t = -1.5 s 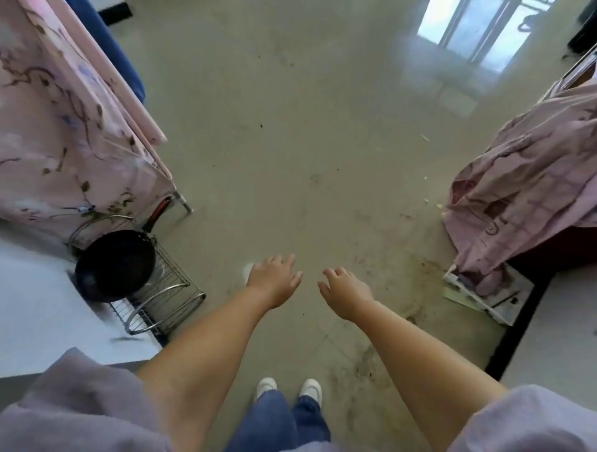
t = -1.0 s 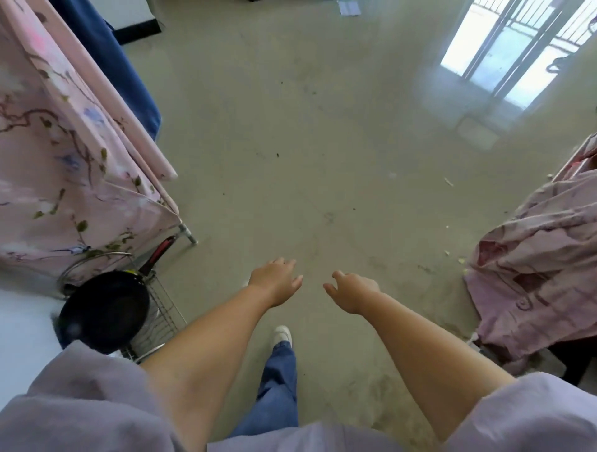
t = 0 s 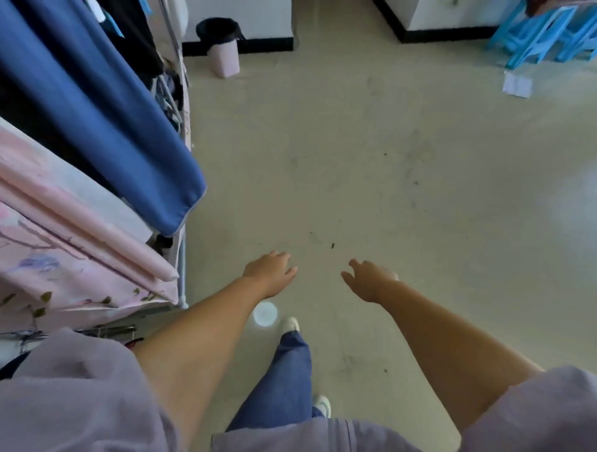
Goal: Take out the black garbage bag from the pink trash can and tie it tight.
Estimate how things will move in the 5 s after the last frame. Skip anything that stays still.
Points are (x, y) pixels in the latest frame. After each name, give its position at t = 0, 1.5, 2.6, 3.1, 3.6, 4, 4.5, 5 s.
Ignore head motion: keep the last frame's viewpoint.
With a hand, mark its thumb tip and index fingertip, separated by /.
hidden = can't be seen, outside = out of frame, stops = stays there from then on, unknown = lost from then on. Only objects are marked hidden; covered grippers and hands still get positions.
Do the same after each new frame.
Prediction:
left hand: (294, 266)/(286, 258) outside/(240, 6) outside (219, 15)/(220, 24) (207, 40)/(213, 46) (204, 40)/(212, 44) (206, 44)/(208, 44) (201, 37)/(202, 35)
right hand: (343, 269)/(352, 264) outside/(282, 2) outside (243, 11)/(248, 18) (238, 31)/(237, 37) (237, 31)/(237, 33) (239, 30)/(237, 29) (240, 19)/(237, 20)

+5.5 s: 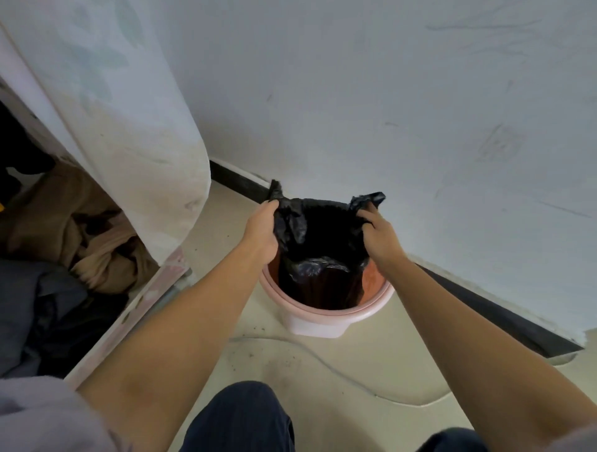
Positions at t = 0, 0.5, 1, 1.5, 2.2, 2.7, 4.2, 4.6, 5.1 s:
black garbage bag: (322, 250) (323, 255) (324, 245) (427, 157) (448, 333) (450, 349) (453, 347) (455, 346) (442, 357)
left hand: (280, 202)/(287, 200) (322, 229)/(330, 245) (281, 289)/(281, 279) (291, 281)/(285, 277) (309, 283)/(301, 287) (414, 296)/(409, 306) (465, 291)/(478, 290) (472, 319)/(473, 284) (465, 293)/(475, 337)
right hand: (368, 226)/(353, 209) (319, 239)/(316, 233) (354, 207)/(345, 194) (533, 129)/(539, 99) (488, 300)/(478, 285) (457, 318)/(452, 303) (488, 284)/(488, 319) (488, 290)/(473, 316) (474, 310)/(474, 300)

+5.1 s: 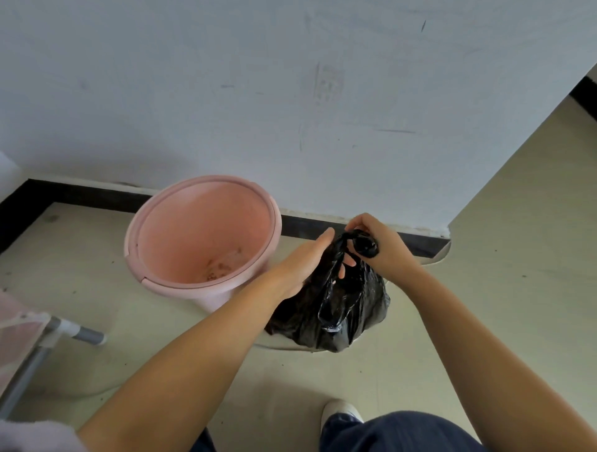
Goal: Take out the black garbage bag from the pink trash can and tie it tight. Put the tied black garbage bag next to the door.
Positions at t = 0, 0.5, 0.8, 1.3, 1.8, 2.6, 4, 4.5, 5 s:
black garbage bag: (333, 294) (334, 295) (325, 306) (317, 319) (320, 312) (326, 336) hidden hidden hidden
left hand: (335, 230)/(353, 266) (313, 238)/(316, 240) (271, 282)/(259, 292) (228, 321)/(220, 328) (298, 269)/(300, 277) (344, 262)/(335, 267) unknown
right hand: (348, 243)/(346, 233) (368, 226)/(351, 229) (391, 250)/(386, 265) (403, 281)/(398, 290) (369, 226)/(372, 243) (342, 240)/(340, 255) unknown

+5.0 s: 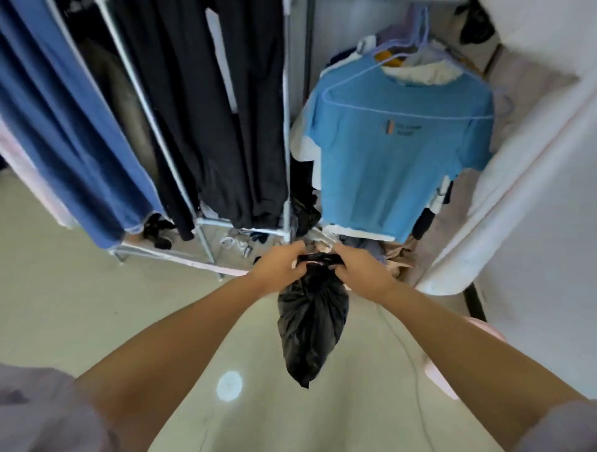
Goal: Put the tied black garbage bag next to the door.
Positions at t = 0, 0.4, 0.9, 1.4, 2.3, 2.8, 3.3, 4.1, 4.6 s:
black garbage bag: (313, 317) (143, 364) outside outside outside outside outside outside (30, 90)
left hand: (303, 262)/(302, 260) (62, 302)/(65, 301) outside outside outside outside outside outside outside/(0, 59)
right hand: (337, 264)/(334, 258) (108, 288)/(107, 286) outside outside outside outside outside outside (6, 55)/(7, 58)

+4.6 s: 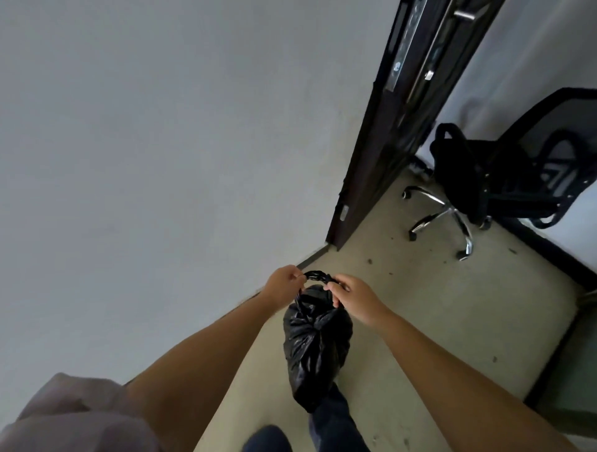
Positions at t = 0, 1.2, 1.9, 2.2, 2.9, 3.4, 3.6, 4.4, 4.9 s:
black garbage bag: (317, 340) (312, 296) (312, 296) (312, 296) (312, 296) (312, 296) hidden hidden hidden
left hand: (303, 276)/(304, 282) (280, 245)/(291, 228) (285, 250)/(292, 232) (296, 231)/(296, 223) (166, 259)/(164, 240) outside outside unknown
right hand: (329, 284)/(326, 293) (320, 269)/(320, 267) (330, 261)/(333, 253) (332, 225)/(334, 222) (239, 237)/(237, 215) outside outside unknown

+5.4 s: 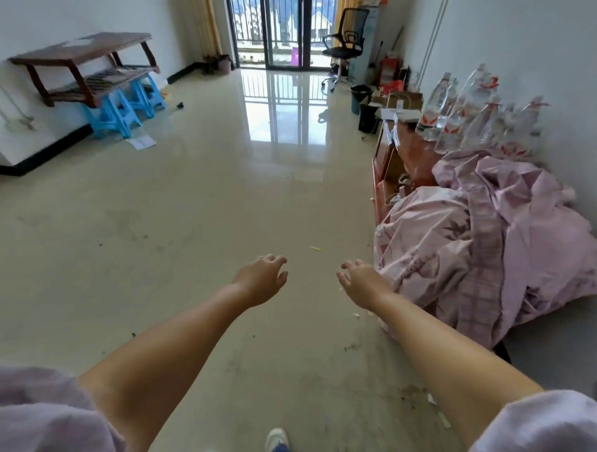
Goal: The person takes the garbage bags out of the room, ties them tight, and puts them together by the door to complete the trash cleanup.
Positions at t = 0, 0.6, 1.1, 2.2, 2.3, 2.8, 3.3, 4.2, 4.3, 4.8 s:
left hand: (286, 269)/(284, 257) (307, 186)/(303, 190) (321, 138)/(316, 145) (330, 73)/(327, 79) (328, 69)/(324, 75) (329, 55)/(326, 60) (333, 46)/(330, 51) (341, 48)/(339, 52) (343, 51)/(341, 54) (348, 81)/(347, 84)
right hand: (339, 271)/(343, 267) (331, 187)/(335, 191) (340, 142)/(343, 149) (345, 78)/(346, 82) (343, 75)/(344, 80) (343, 61)/(344, 64) (346, 50)/(347, 53) (351, 54)/(351, 57) (352, 55)/(352, 59) (353, 86)/(352, 88)

